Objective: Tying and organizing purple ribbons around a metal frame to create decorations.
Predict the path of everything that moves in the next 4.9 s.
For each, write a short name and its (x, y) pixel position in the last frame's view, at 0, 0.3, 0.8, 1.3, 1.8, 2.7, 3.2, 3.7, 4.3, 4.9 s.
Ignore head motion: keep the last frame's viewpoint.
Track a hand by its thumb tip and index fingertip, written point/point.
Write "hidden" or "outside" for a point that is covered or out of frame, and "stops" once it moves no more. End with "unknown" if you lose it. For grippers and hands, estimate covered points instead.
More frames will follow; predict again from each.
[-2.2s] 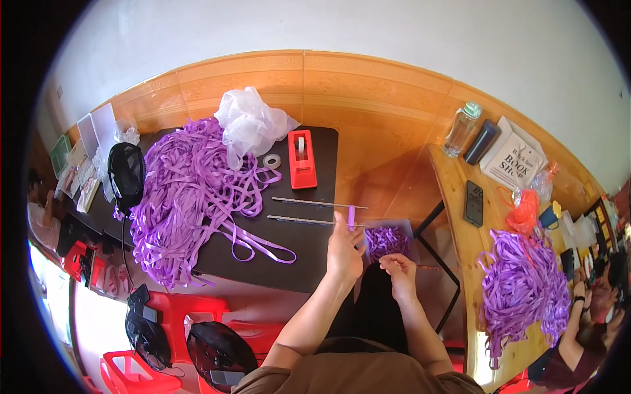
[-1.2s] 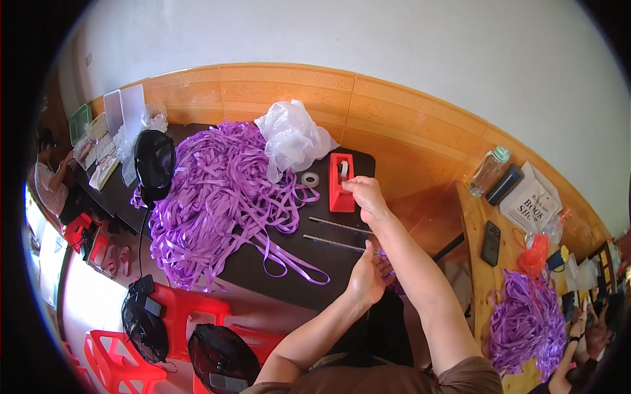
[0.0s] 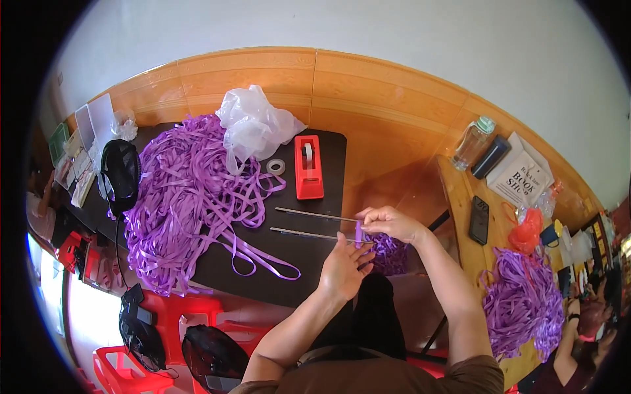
right hand: (365, 229)/(368, 234) (362, 234)/(365, 239) (357, 234)/(367, 238) (355, 232)/(365, 233) (353, 232)/(368, 233) (359, 239)/(354, 240) (350, 235)/(341, 233) (366, 234)/(362, 219) (356, 232)/(359, 211) (365, 219)/(348, 214)

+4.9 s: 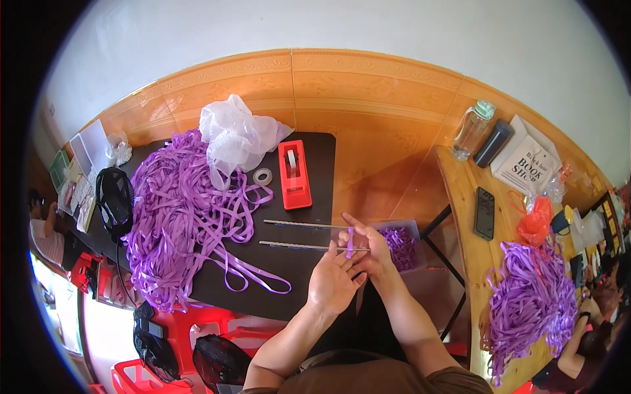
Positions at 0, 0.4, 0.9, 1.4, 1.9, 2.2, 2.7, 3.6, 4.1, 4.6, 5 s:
left hand: (330, 244)/(360, 248) (330, 244)/(360, 249) (331, 243)/(359, 246) (331, 244)/(360, 247) (332, 245)/(361, 247) (332, 245)/(359, 248) (333, 245)/(360, 247) (335, 245)/(359, 247) (337, 244)/(356, 245) (337, 244)/(356, 245) (348, 266)/(360, 260)
right hand: (359, 222)/(342, 217) (378, 220)/(355, 218) (356, 234)/(365, 218) (361, 235)/(368, 223) (362, 237)/(369, 229) (353, 232)/(358, 228) (359, 240)/(365, 236) (354, 233)/(360, 217) (348, 234)/(357, 214) (348, 231)/(354, 214) (348, 229)/(348, 220)

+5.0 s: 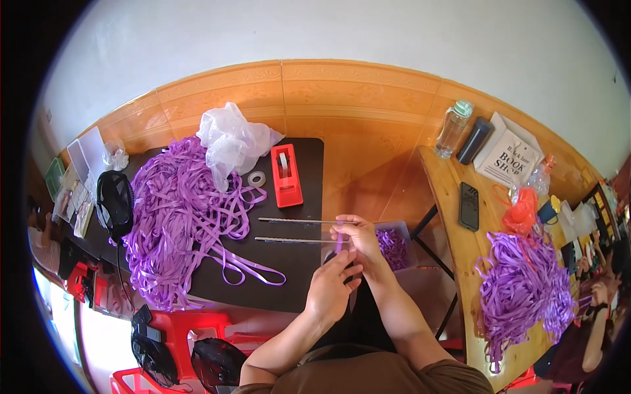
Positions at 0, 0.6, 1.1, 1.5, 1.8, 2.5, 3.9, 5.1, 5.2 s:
black cap with cable: (114, 204) (114, 204) (114, 204) (114, 204) (114, 204) (114, 204) (114, 204) (105, 201) (94, 190)
left hand: (338, 257)/(350, 252) (310, 273)/(314, 263) (336, 336)/(335, 333) (252, 292)/(251, 289) (212, 261)/(200, 248) (164, 229)/(139, 209) (198, 193)/(197, 186) (111, 221)/(107, 239) (111, 208)/(99, 214)
right hand: (337, 225)/(338, 217) (412, 217)/(413, 209) (292, 283)/(289, 272) (306, 287)/(299, 281) (307, 283)/(298, 271) (358, 286)/(356, 278) (368, 281)/(365, 274) stops

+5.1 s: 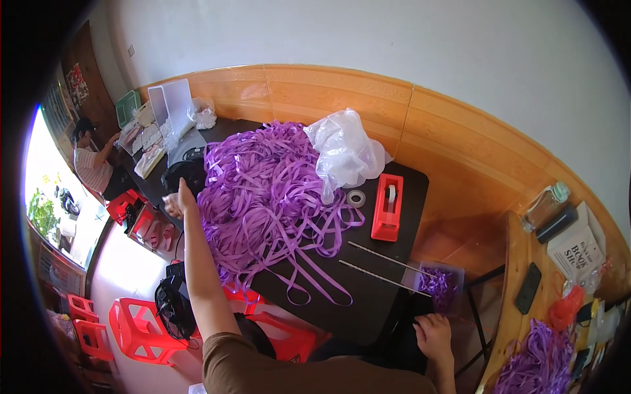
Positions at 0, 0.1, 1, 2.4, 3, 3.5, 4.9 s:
purple ribbon lanyard loop: hidden hidden (263, 128) (199, 71) (232, 54) (229, 33) (308, 125)
black cap with cable: (185, 175) (178, 189) stops
left hand: (182, 180)/(172, 195) (186, 172)/(172, 173) (254, 108)/(257, 95) (176, 0)/outside outside outside outside
right hand: (417, 327)/(418, 322) (418, 326)/(418, 320) (416, 328)/(417, 323) (420, 336)/(422, 332) (419, 339)/(421, 335) (419, 332)/(420, 328) (313, 235)/(324, 198)

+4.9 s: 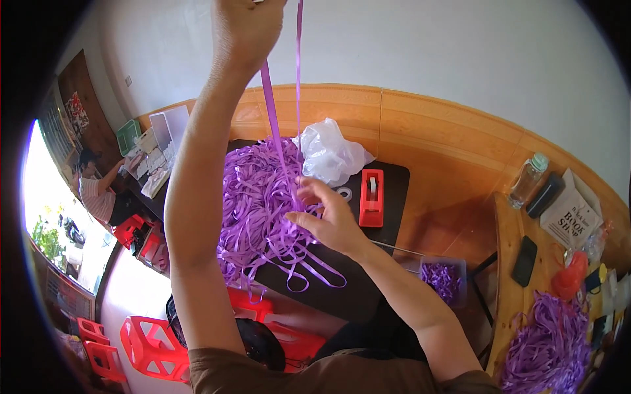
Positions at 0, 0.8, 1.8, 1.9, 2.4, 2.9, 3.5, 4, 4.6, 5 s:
purple ribbon lanyard loop: (280, 123) (325, 210) (389, 238) (398, 241) (426, 244) (462, 248) (411, 289) (430, 294) (413, 296) (411, 293)
left hand: outside (242, 84)/(254, 71) (336, 249)/(358, 231) (344, 271)/(371, 250) (306, 221)/(309, 216) (264, 189)/(264, 191) (405, 278)/(423, 250) (417, 285)/(421, 294) (419, 282)/(422, 293) (414, 287)/(415, 294)
right hand: (297, 214)/(304, 185) (357, 230)/(356, 233) (413, 272)/(411, 270) (421, 278)/(419, 276) (505, 298)/(501, 271) (539, 293)/(529, 300) (446, 287)/(443, 288) (462, 285)/(463, 279) (435, 290)/(433, 280) (421, 295)/(422, 286)

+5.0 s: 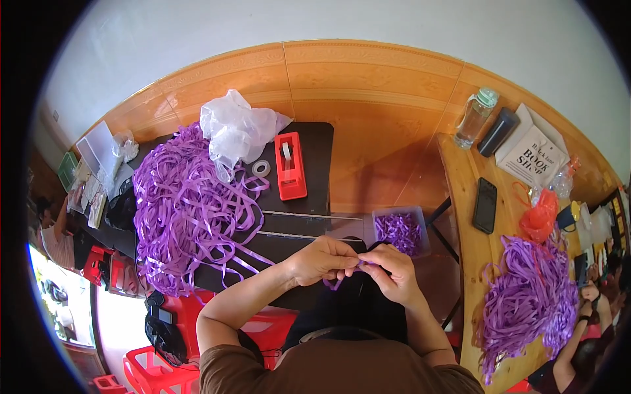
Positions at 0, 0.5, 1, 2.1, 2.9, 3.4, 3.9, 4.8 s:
purple ribbon lanyard loop: (353, 269) (348, 281) (356, 270) (371, 268) (330, 211) (328, 216) (332, 219) (334, 224)
left hand: (355, 261)/(359, 267) (353, 271)/(354, 275) (354, 264)/(355, 263) (330, 288)/(351, 292) (309, 181)/(310, 148) (298, 166)/(301, 154) (299, 173)/(303, 162) (297, 184)/(302, 178)
right hand: (365, 269)/(363, 259) (365, 269)/(364, 266) (366, 271)/(366, 258) (381, 258)/(374, 257) (356, 278)/(355, 276) (360, 276)/(355, 275) (365, 276)/(363, 271) (378, 272)/(376, 268)

